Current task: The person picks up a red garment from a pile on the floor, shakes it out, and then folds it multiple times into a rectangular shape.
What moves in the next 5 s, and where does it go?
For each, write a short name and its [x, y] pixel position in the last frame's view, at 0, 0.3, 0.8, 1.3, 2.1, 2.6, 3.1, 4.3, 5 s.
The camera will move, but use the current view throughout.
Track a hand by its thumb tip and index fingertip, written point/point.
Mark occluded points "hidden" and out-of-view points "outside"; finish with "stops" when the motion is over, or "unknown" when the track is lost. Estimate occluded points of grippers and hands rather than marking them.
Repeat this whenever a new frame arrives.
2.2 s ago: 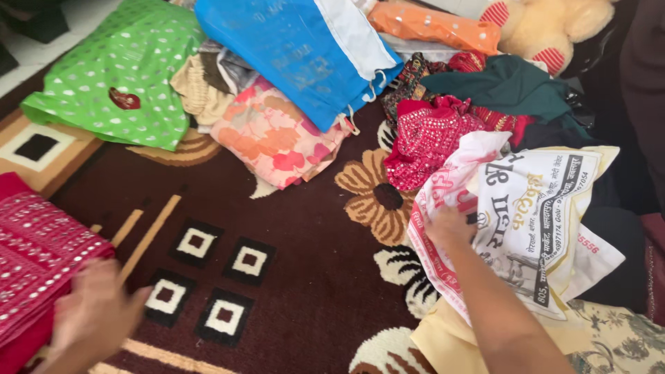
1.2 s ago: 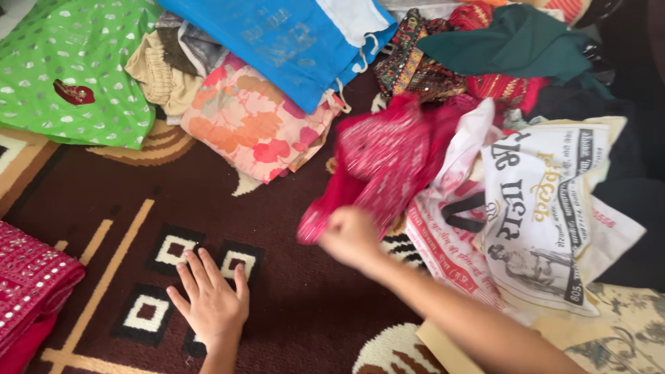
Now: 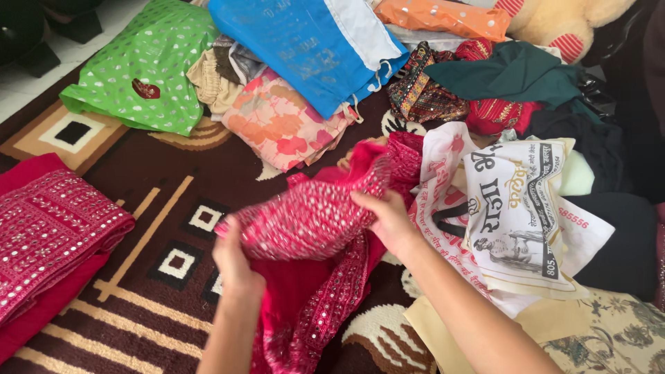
red embroidered dress with sheer sleeves: [317, 239] [316, 208] [308, 220] [299, 219] [300, 244] [296, 263] [290, 258] [283, 258] [283, 245]
left hand: [233, 216]/[243, 216] [230, 191]/[213, 200] [317, 266]/[302, 225] [318, 263]/[302, 222] [301, 253]/[292, 219] [229, 233]/[250, 228] [96, 206]/[89, 203] [287, 270]/[278, 250] [283, 259]/[274, 247]
right hand: [354, 196]/[351, 191] [405, 146]/[402, 140] [334, 308]/[325, 238] [323, 294]/[329, 234] [315, 259]/[317, 240] [329, 247]/[317, 236] [406, 178]/[408, 189] [377, 244]/[378, 244] [362, 277]/[364, 279]

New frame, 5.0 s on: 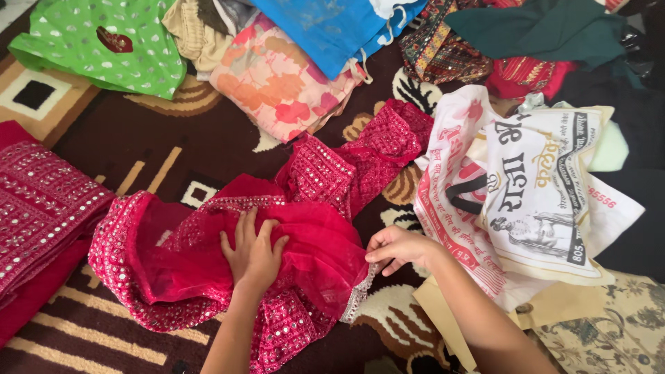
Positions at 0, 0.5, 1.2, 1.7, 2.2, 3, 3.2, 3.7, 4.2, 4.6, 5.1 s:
red embroidered dress with sheer sleeves: [286, 239] [287, 234] [272, 213] [268, 218] [282, 259] [270, 267] [259, 267] [256, 292] [264, 280] [268, 284] [228, 288]
left hand: [284, 238]/[273, 224] [286, 232]/[275, 225] [285, 246]/[275, 239] [290, 246]/[293, 234] outside [152, 311]/[129, 292] [102, 328]/[91, 307] [141, 322]/[116, 283] [199, 350]/[206, 328] [152, 357]/[157, 332] outside
right hand: [368, 258]/[369, 259] [369, 207]/[369, 212] [287, 230]/[301, 197] [309, 212]/[311, 203] [461, 208]/[461, 204] [317, 269]/[322, 256] [355, 249]/[357, 243] [344, 270]/[357, 234] [324, 321]/[322, 311] [321, 337]/[326, 296] [547, 65]/[562, 28]

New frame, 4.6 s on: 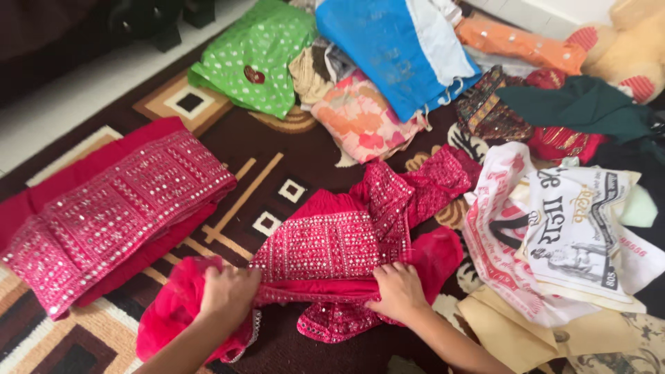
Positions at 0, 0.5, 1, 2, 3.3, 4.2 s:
red embroidered dress with sheer sleeves: [332, 255] [352, 183] [384, 87] outside outside outside
left hand: [245, 292]/[251, 276] [161, 72]/[164, 50] outside unknown
right hand: [368, 305]/[375, 272] [516, 90]/[520, 74] outside unknown

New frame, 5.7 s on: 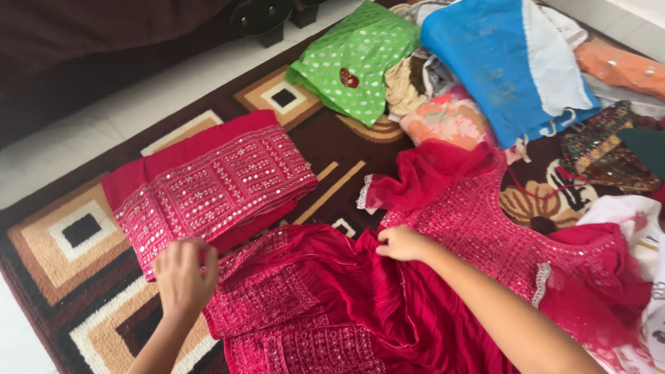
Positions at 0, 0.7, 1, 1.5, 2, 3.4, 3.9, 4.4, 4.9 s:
red embroidered dress with sheer sleeves: [421, 275] [421, 281] [423, 288] [424, 285] [423, 287] [416, 282] [397, 240] stops
folded red garment with mirror-work border: [213, 187] [213, 187] [213, 187] [213, 187] [213, 187] [213, 187] [213, 174] [196, 153] [192, 89]
left hand: [217, 254]/[210, 250] [283, 328]/[288, 289] [302, 349]/[287, 314] [238, 302]/[230, 301] [231, 293]/[234, 294] [167, 265]/[168, 282] [160, 213]/[174, 215] [182, 179]/[185, 175] [177, 121]/[166, 117]
right hand: [378, 250]/[380, 244] [428, 294]/[403, 272] [437, 271]/[429, 261] [426, 247]/[438, 239] [421, 238]/[444, 233] [361, 243]/[370, 240] [319, 156]/[312, 182] [264, 137]/[261, 144] [260, 71]/[267, 82]

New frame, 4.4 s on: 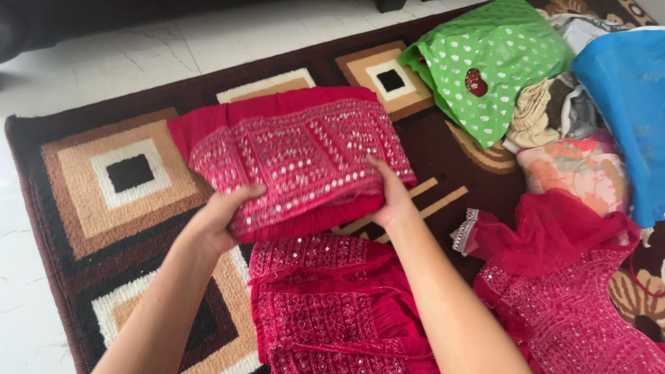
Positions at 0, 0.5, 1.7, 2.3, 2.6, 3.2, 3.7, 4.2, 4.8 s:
red embroidered dress with sheer sleeves: [483, 312] [483, 312] [498, 354] [514, 352] [508, 349] [514, 367] outside outside outside
folded red garment with mirror-work border: [296, 161] [317, 72] [299, 72] stops
left hand: [264, 187]/[261, 176] [272, 106]/[253, 94] [345, 353]/[346, 308] [345, 308]/[337, 274] [320, 283]/[330, 259] [300, 271]/[301, 248] [322, 301]/[320, 283] [310, 326]/[320, 304] [168, 279]/[184, 275]
right hand: [370, 154]/[357, 159] [392, 71]/[384, 83] [475, 315]/[458, 280] [555, 288]/[551, 277] [527, 286]/[531, 266] [332, 369]/[342, 320] [335, 348]/[340, 337] [351, 339]/[359, 321] outside/[515, 304]

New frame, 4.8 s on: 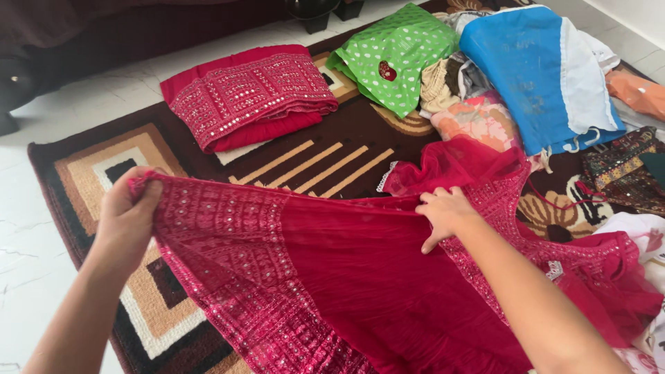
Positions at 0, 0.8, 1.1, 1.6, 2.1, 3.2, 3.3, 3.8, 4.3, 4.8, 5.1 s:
red embroidered dress with sheer sleeves: [416, 270] [390, 255] [382, 237] [354, 200] [356, 201] [386, 196] [387, 192] [387, 192] [392, 204] [364, 208] [382, 213]
left hand: [158, 180]/[168, 180] [148, 194]/[141, 188] [165, 167]/[165, 170] [243, 183]/[222, 138] [248, 207]/[221, 176] [415, 307]/[412, 253] [419, 307]/[417, 252] [400, 316]/[403, 268] [410, 333]/[420, 260] outside/[298, 325] [300, 365]/[267, 352]
right hand: [426, 256]/[419, 212] [424, 173]/[427, 168] [415, 162]/[419, 158] [363, 160]/[380, 136] [363, 171]/[379, 152] [512, 265]/[499, 234] [510, 259]/[499, 228] [519, 234]/[524, 222] [512, 262]/[522, 229] [608, 249]/[630, 245] [443, 297]/[463, 273]

